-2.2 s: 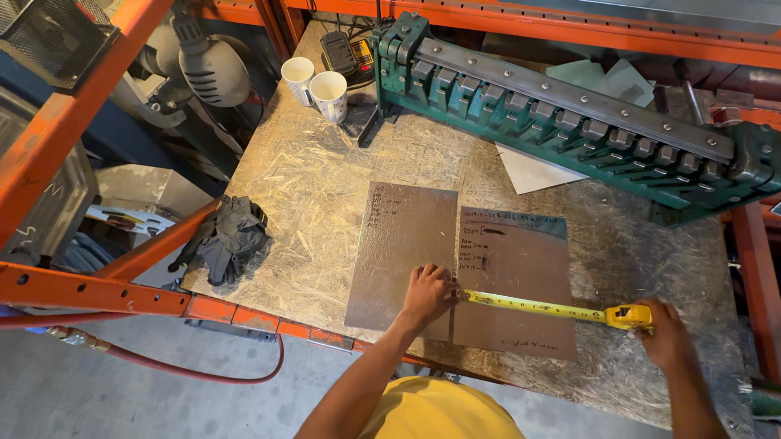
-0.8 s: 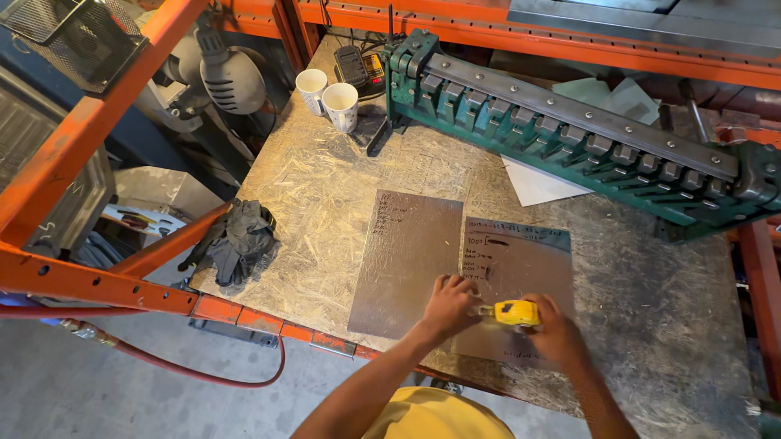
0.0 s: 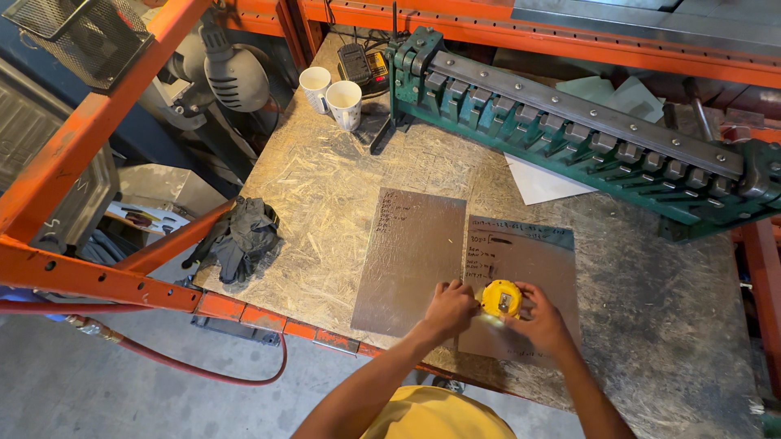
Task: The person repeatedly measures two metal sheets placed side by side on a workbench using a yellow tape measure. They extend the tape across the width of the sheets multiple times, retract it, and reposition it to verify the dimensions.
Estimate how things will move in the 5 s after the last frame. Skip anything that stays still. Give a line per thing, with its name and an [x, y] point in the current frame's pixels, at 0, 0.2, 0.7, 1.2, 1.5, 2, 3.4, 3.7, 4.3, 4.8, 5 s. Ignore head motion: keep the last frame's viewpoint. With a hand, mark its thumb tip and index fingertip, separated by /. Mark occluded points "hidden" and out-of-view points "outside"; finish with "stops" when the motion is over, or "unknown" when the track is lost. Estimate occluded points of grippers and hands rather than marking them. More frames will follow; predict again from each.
yellow tape measure: [502, 299] [500, 300] [498, 303] [498, 303] [498, 303] [498, 303] [492, 312] [481, 318] [483, 310] [524, 297] [526, 297]
left hand: [476, 314]/[475, 311] [478, 314]/[474, 312] [445, 293]/[448, 280] [399, 282]/[397, 261] [399, 282]/[397, 261] [399, 281]/[397, 261] [441, 316]/[450, 303] [466, 328]/[469, 305] [423, 311]/[427, 307] [359, 282]/[362, 270] [363, 282]/[362, 269]
right hand: [504, 324]/[518, 284] [503, 322]/[516, 289] [534, 310]/[542, 288] [546, 319]/[553, 299] [546, 319]/[554, 299] [545, 319]/[553, 300] [493, 335]/[496, 295] [482, 336]/[488, 301] [489, 331]/[482, 296] [532, 316]/[524, 282] [533, 317]/[527, 284]

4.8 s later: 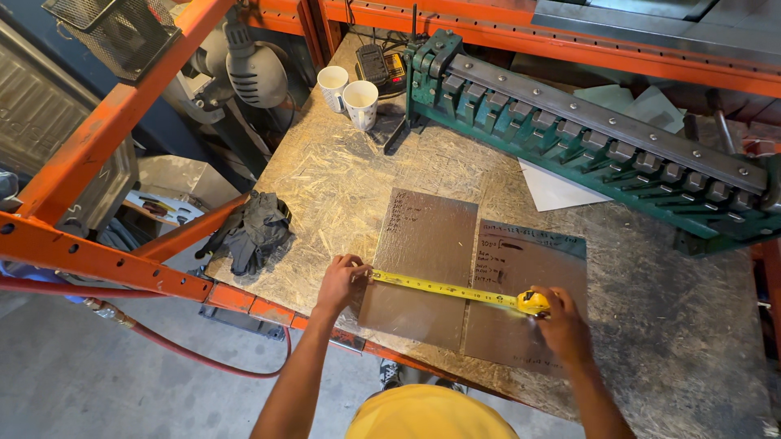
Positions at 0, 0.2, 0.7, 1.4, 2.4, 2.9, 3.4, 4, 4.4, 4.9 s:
yellow tape measure: [533, 302] [535, 302] [536, 303] [501, 300] [513, 315] [644, 334] [655, 341] [652, 341] [609, 326] [517, 307]
left hand: [368, 279]/[372, 267] [372, 279]/[372, 265] [375, 280]/[373, 266] [390, 279]/[390, 266] [476, 320]/[478, 308] [474, 311]/[476, 298] [475, 311]/[475, 300] [476, 311]/[477, 297] [479, 311]/[480, 298] [496, 313]/[492, 302]
right hand: [541, 322]/[535, 288] [542, 322]/[537, 289] [541, 324]/[537, 290] [507, 317]/[501, 286] [524, 333]/[509, 296] [647, 354]/[647, 320] [656, 361]/[662, 327] [655, 360]/[661, 325] [611, 347]/[615, 313] [525, 328]/[521, 293]

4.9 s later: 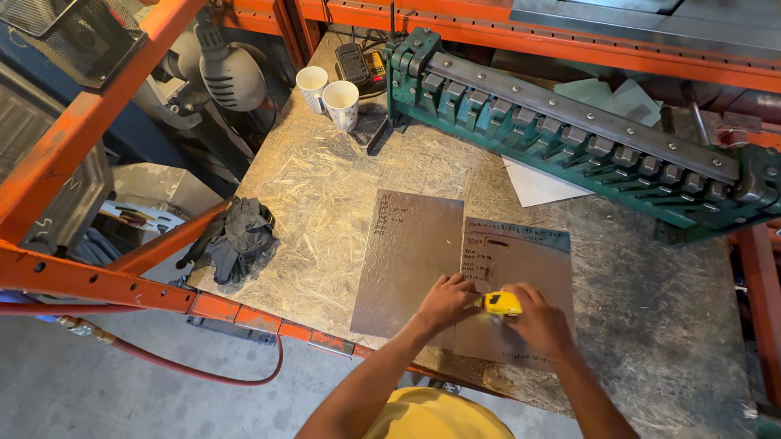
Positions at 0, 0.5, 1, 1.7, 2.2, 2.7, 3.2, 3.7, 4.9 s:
yellow tape measure: [503, 304] [489, 297] [471, 293] stops
left hand: [482, 310]/[478, 300] [466, 307]/[465, 292] [398, 292]/[401, 279] [351, 286]/[355, 279] [394, 292]/[396, 279] [450, 303]/[448, 297] [447, 304]/[445, 309] [429, 288]/[429, 280] [398, 272]/[396, 251]
right hand: [512, 324]/[506, 289] [493, 318]/[492, 280] [480, 312]/[466, 279] [480, 311]/[462, 280] [481, 311]/[465, 280] [482, 313]/[468, 282] [471, 319]/[478, 276] [498, 298]/[510, 272] [524, 298]/[533, 279]

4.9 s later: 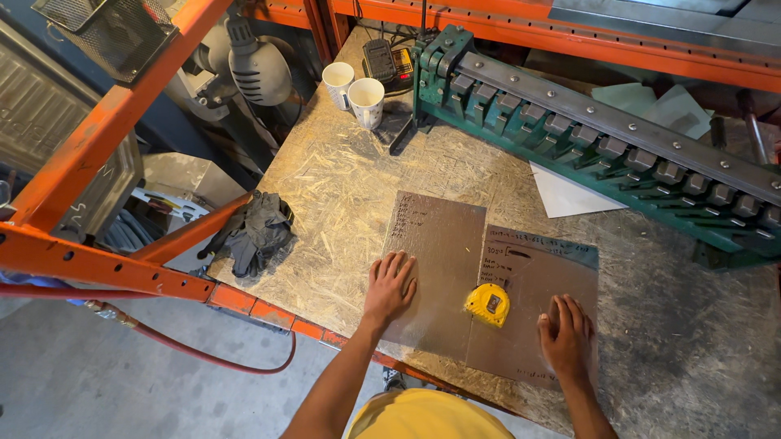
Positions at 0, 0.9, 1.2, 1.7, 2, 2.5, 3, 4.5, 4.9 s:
yellow tape measure: [488, 305] [485, 312] [481, 319] [502, 322] [516, 320] [626, 342] [645, 350] [564, 332] [496, 320]
left hand: [415, 281]/[413, 259] [461, 318]/[470, 305] [460, 332]/[472, 309] [484, 338]/[497, 314] [481, 324]/[489, 314] [475, 313]/[480, 306] [474, 312]/[480, 302] [492, 322]/[496, 309] [469, 323]/[475, 315]
right hand: [545, 318]/[557, 298] [475, 340]/[482, 284] [483, 345]/[478, 298] [511, 347]/[501, 308] [524, 346]/[518, 306] [629, 364]/[631, 327] [645, 372]/[653, 335] [575, 354]/[569, 316] [508, 343]/[496, 304]

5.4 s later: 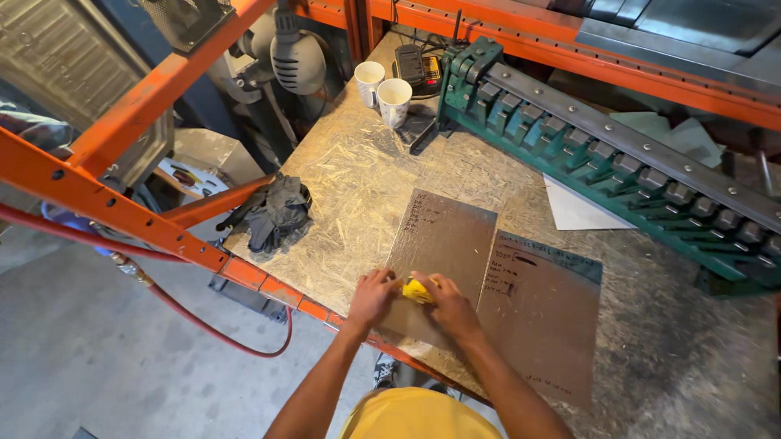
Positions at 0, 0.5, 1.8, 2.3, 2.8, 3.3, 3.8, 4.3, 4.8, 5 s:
yellow tape measure: [417, 290] [448, 294] [473, 312] [447, 322] [455, 322] [627, 373] [633, 375] [634, 376] [630, 375] [609, 364]
left hand: [399, 295]/[401, 289] [381, 282]/[386, 277] [434, 304]/[439, 300] [418, 323]/[429, 311] [371, 299]/[373, 293] [372, 288]/[377, 277] [366, 291]/[378, 276] [375, 289]/[384, 280] [376, 287]/[381, 279] [387, 290]/[396, 278]
right hand: [423, 307]/[414, 276] [454, 311]/[439, 280] [489, 332]/[475, 297] [449, 342]/[449, 305] [457, 336]/[449, 305] [633, 396]/[635, 356] [640, 401]/[639, 362] [638, 399]/[640, 364] [639, 400]/[638, 363] [612, 388]/[618, 352]

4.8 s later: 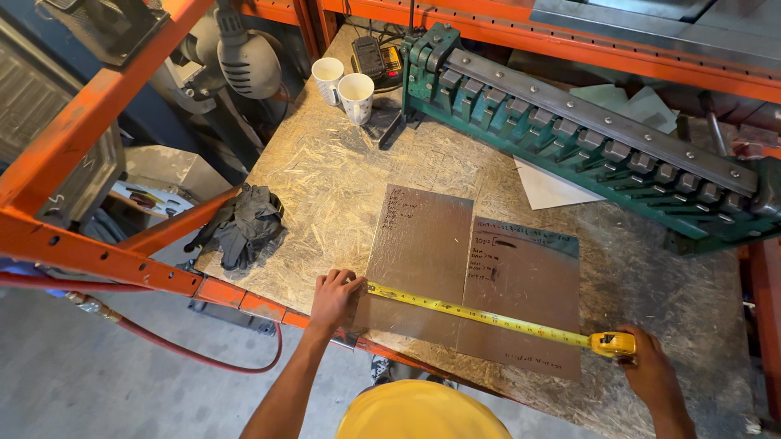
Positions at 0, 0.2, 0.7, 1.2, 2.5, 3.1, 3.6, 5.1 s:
yellow tape measure: [613, 344] [592, 336] [490, 313] [500, 307] [507, 307] [507, 307] [507, 307] [476, 332]
left hand: [360, 290]/[364, 282] [371, 292]/[378, 279] [464, 313]/[467, 302] [451, 310]/[451, 304] [408, 289]/[403, 261] [408, 288]/[404, 260] [408, 288]/[403, 260] [459, 339]/[466, 317]
right hand: [623, 366]/[619, 330] [597, 358]/[600, 323] [501, 337]/[499, 299] [497, 327]/[513, 292] [543, 322]/[552, 303] [542, 322]/[553, 303] [542, 322]/[552, 303] [475, 352]/[473, 315]

